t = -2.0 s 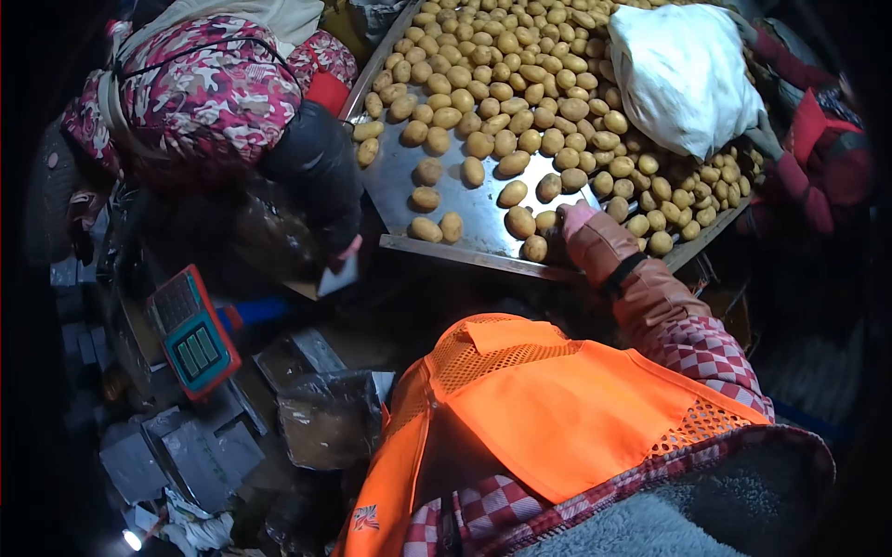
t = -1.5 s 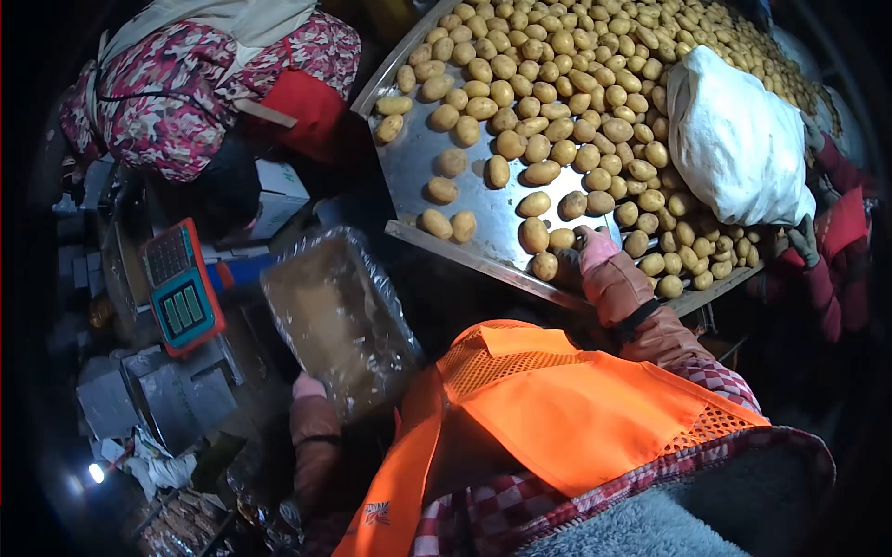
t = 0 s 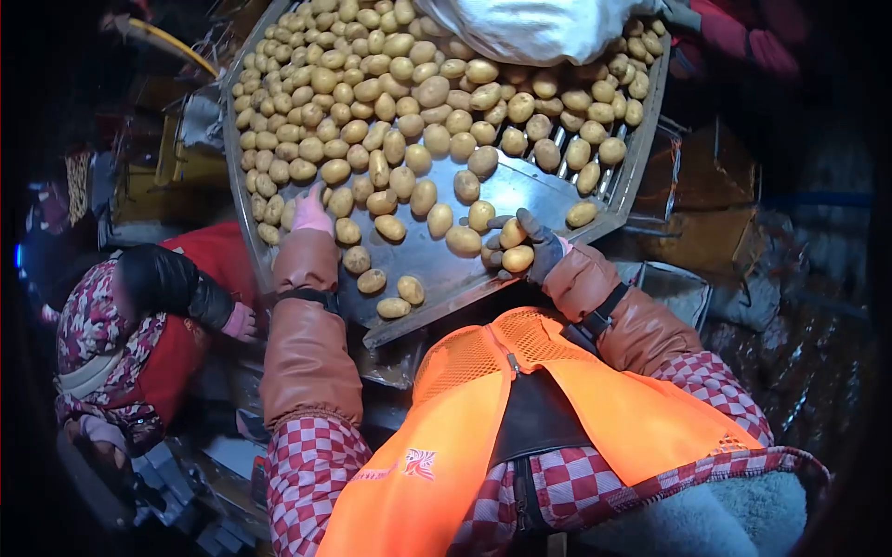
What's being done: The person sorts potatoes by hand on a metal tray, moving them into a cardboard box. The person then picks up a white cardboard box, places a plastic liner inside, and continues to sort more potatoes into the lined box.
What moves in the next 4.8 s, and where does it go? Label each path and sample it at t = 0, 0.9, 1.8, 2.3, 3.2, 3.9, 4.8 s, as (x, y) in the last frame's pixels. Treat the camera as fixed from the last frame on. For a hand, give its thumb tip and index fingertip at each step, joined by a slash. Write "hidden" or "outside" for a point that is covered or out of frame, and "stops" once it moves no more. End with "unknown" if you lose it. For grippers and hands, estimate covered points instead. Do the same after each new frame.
cardboard box with plastic liner: (379, 362) (379, 362) (379, 362) (379, 362) (379, 362) (321, 324) (283, 332)
handful of potatoes: (514, 248) (617, 250) hidden hidden hidden hidden hidden
left hand: (320, 214)/(319, 181) (599, 227)/(593, 199) (447, 244)/(435, 220) (356, 263)/(318, 255) (368, 270)/(353, 250) (378, 358)/(360, 361) (301, 278)/(273, 271)
right hand: (522, 211)/(483, 228) (645, 215)/(594, 215) (687, 224)/(672, 226) (437, 180)/(434, 142) (436, 133)/(436, 91) (370, 283)/(335, 275) (371, 193)/(359, 218)

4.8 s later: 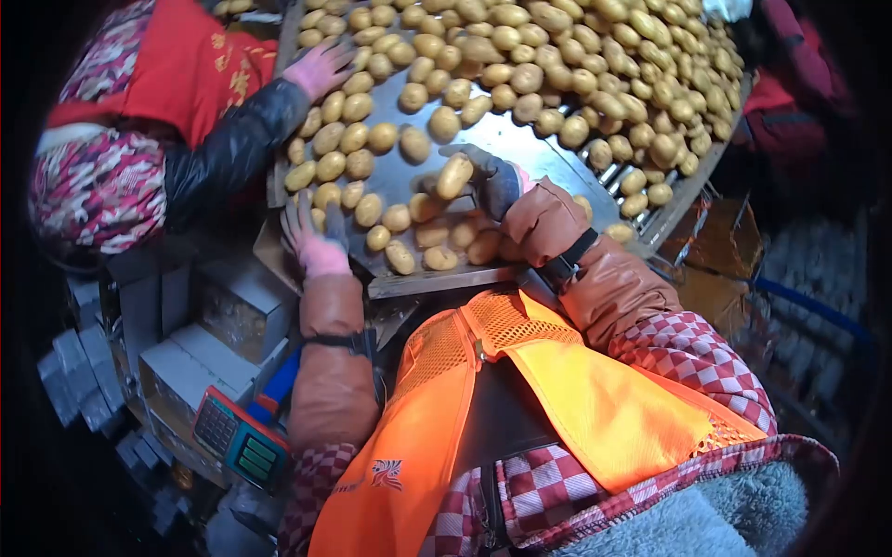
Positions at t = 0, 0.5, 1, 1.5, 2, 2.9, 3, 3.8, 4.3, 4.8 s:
oblong potato: (454, 177) (561, 202) hidden hidden hidden hidden hidden hidden hidden hidden
pair of potatoes: hidden hidden hidden hidden hidden (567, 224) (603, 253) hidden hidden hidden
left hand: (335, 209)/(308, 192) (482, 126)/(472, 90) (424, 206)/(407, 177) (404, 239)/(391, 207) (387, 206)/(382, 184) (463, 187)/(467, 159) (420, 195)/(424, 168) (490, 245)/(497, 224) (444, 215)/(440, 192) (424, 234)/(410, 200)
right hand: (468, 148)/(441, 168) (587, 190)/(561, 162) (649, 213)/(646, 198) (510, 224)/(514, 193) (466, 168)/(458, 154) (576, 205)/(554, 184) (616, 238)/(593, 214) (604, 268)/(598, 263) (535, 219)/(522, 207) (516, 133)/(509, 104)

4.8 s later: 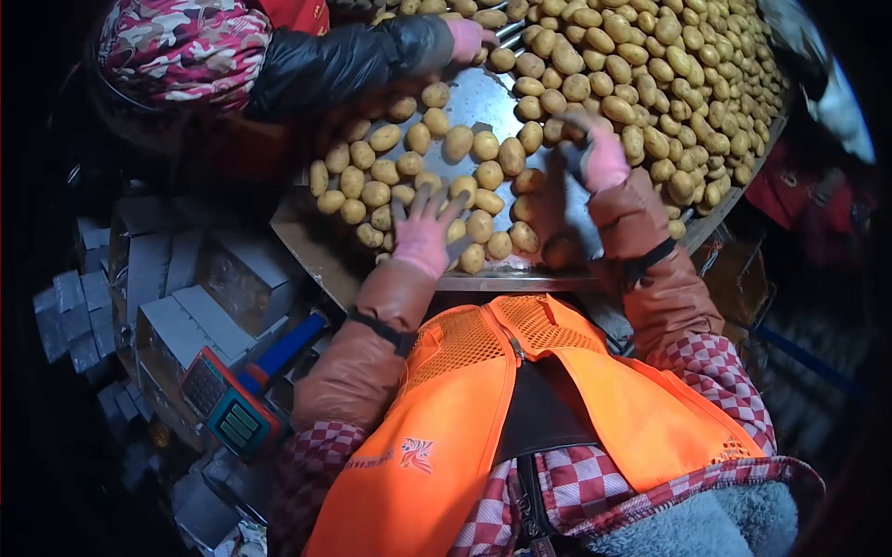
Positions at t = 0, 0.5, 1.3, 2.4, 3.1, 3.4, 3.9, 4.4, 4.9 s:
handful of potatoes: hidden hidden (545, 216) (661, 377) hidden hidden hidden hidden hidden
large round potato: hidden hidden hidden hidden (660, 216) (701, 240) (713, 260) hidden hidden
left hand: (461, 232)/(453, 197) (433, 139)/(444, 116) (478, 135)/(484, 112) (665, 309)/(678, 286) (493, 218)/(486, 173) (540, 228)/(545, 185) (531, 232)/(536, 190) (507, 234)/(509, 200) (420, 235)/(400, 197)
right hand: (563, 146)/(560, 117) (536, 211)/(529, 161) (572, 260)/(568, 248) (675, 371)/(680, 366) (676, 203)/(659, 189) (694, 238)/(705, 227) (700, 250)/(715, 251) (692, 225)/(701, 217) (508, 220)/(520, 182)

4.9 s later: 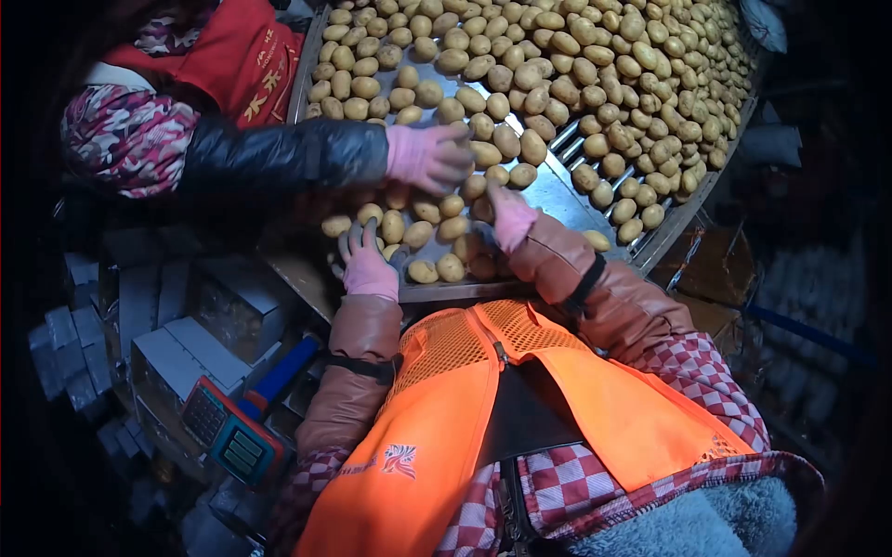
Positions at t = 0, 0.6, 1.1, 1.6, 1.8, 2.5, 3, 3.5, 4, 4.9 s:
handful of potatoes: hidden hidden hidden hidden hidden hidden (534, 216) (578, 224) (601, 264) hidden
left hand: (398, 253)/(375, 218) (382, 248)/(361, 228) (423, 222)/(411, 199) (422, 235)/(427, 206) (377, 234)/(370, 212) (431, 154)/(429, 143) (403, 137)/(392, 126) (517, 138)/(517, 129) (470, 163)/(462, 149) (465, 238)/(458, 214)
right hand: (482, 231)/(491, 191) (525, 137)/(532, 108) (545, 195)/(543, 173) (493, 192)/(487, 172) (503, 102)/(521, 71) (522, 188)/(504, 181) (526, 186)/(502, 188) (578, 195)/(551, 189) (628, 246)/(589, 243) (566, 155)/(571, 131)

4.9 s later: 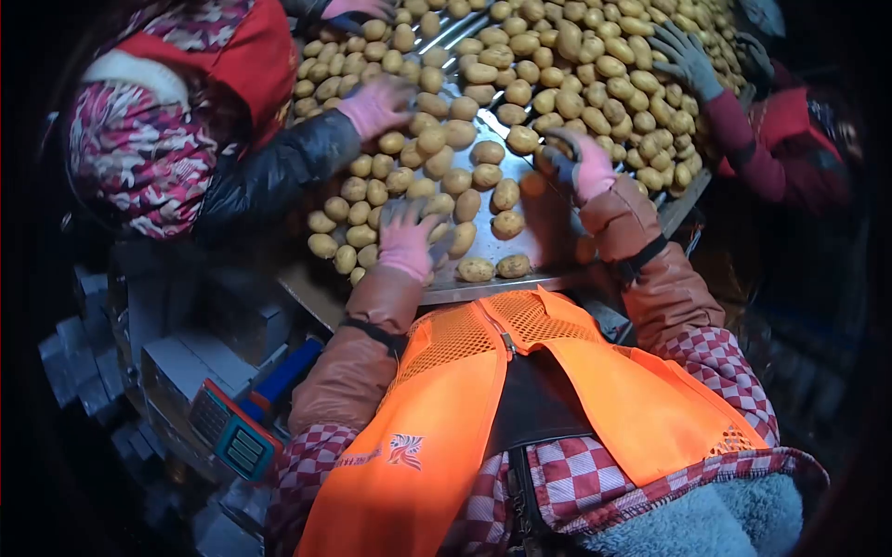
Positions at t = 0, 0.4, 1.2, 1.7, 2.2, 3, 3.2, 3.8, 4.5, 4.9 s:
handful of potatoes: hidden hidden hidden hidden hidden hidden (519, 194) (473, 233) (647, 322) (641, 352)
left hand: (449, 241)/(441, 217) (398, 226)/(392, 192) (428, 255)/(428, 224) (382, 247)/(370, 221) (420, 119)/(412, 112) (382, 249)/(378, 233) (393, 187)/(409, 154) (406, 166)/(406, 153) (395, 146)/(374, 129) (472, 244)/(477, 220)
right hand: (548, 152)/(553, 127) (466, 222)/(462, 181) (539, 236)/(548, 216) (555, 178)/(560, 149) (509, 251)/(499, 231) (469, 212)/(457, 194) (526, 185)/(510, 179) (480, 249)/(473, 222) (658, 306)/(639, 295) (655, 348)/(653, 345)

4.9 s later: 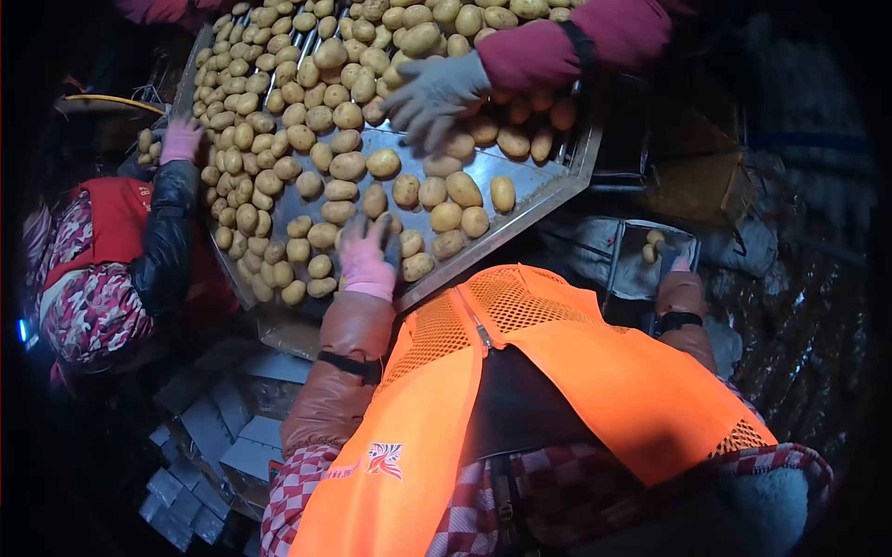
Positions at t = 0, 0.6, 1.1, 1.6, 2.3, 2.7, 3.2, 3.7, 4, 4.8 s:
pair of potatoes: hidden hidden hidden hidden (357, 191) (542, 172) hidden hidden hidden hidden
left hand: (398, 238)/(390, 214) (408, 203)/(400, 172) (310, 282)/(302, 273) (301, 237)/(294, 240) (331, 202)/(311, 188) (362, 213)/(344, 186) (361, 225)/(341, 201) (359, 250)/(336, 228) (344, 256)/(326, 238) (328, 275)/(309, 255)
right hand: (664, 236)/(662, 233) (432, 158)/(430, 166) (456, 127)/(451, 104) (338, 184)/(327, 179) (341, 182)/(338, 191) (544, 181)/(536, 177) (484, 145)/(482, 125) (402, 201)/(385, 172) (386, 140)/(377, 114) (414, 141)/(405, 132)

